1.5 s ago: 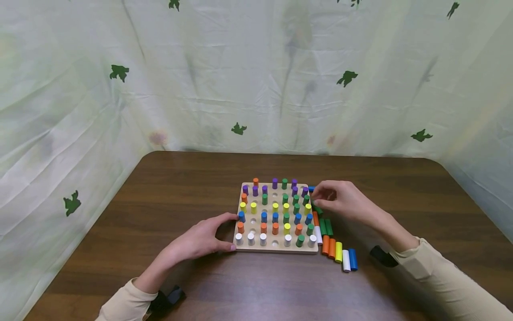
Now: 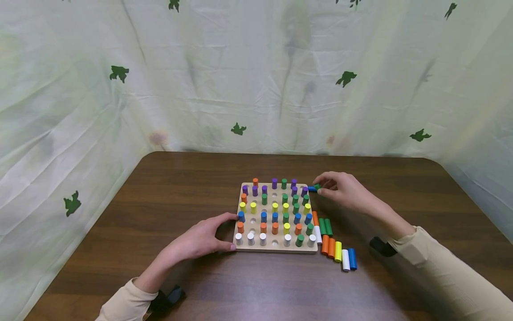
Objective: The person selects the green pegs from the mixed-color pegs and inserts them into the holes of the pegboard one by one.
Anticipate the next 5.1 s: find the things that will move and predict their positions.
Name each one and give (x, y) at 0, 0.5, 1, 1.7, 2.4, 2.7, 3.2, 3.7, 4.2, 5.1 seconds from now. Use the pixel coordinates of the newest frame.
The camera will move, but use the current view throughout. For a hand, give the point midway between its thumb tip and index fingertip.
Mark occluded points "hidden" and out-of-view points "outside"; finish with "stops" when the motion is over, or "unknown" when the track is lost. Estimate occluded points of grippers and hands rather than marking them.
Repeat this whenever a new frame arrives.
green peg: (317, 188) (311, 183) (306, 182) stops
green peg: (329, 226) (329, 226) (329, 226) (329, 226) (329, 226) (329, 226) (329, 226) (329, 226) (330, 227) (329, 205)
right hand: (309, 189) (304, 182) (299, 180) unknown

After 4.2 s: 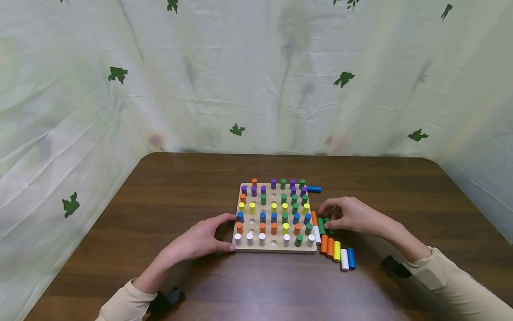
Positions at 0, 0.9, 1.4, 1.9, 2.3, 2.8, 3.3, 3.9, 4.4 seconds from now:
green peg: (329, 226) (327, 205) (306, 199) (289, 213) (281, 226) (275, 237) stops
right hand: (314, 221) (315, 203) (300, 201) (282, 213) (273, 225) (267, 237) (266, 240) (269, 233) (291, 220)

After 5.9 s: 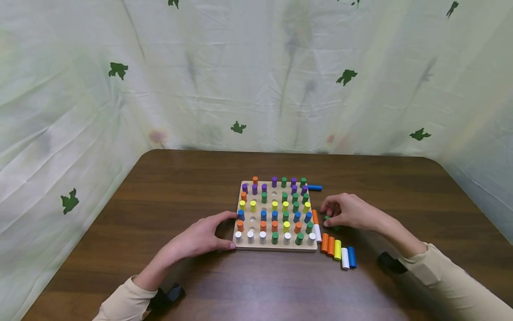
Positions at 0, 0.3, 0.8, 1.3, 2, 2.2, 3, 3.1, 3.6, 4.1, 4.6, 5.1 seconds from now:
green peg: (327, 219) (328, 217) (324, 209) (315, 205) (295, 205) (288, 205) (264, 207) (262, 207) (256, 210) (253, 214) stops
right hand: (314, 219) (316, 216) (315, 211) (308, 207) (288, 205) (281, 206) (257, 207) (256, 207) (248, 210) (245, 213) stops

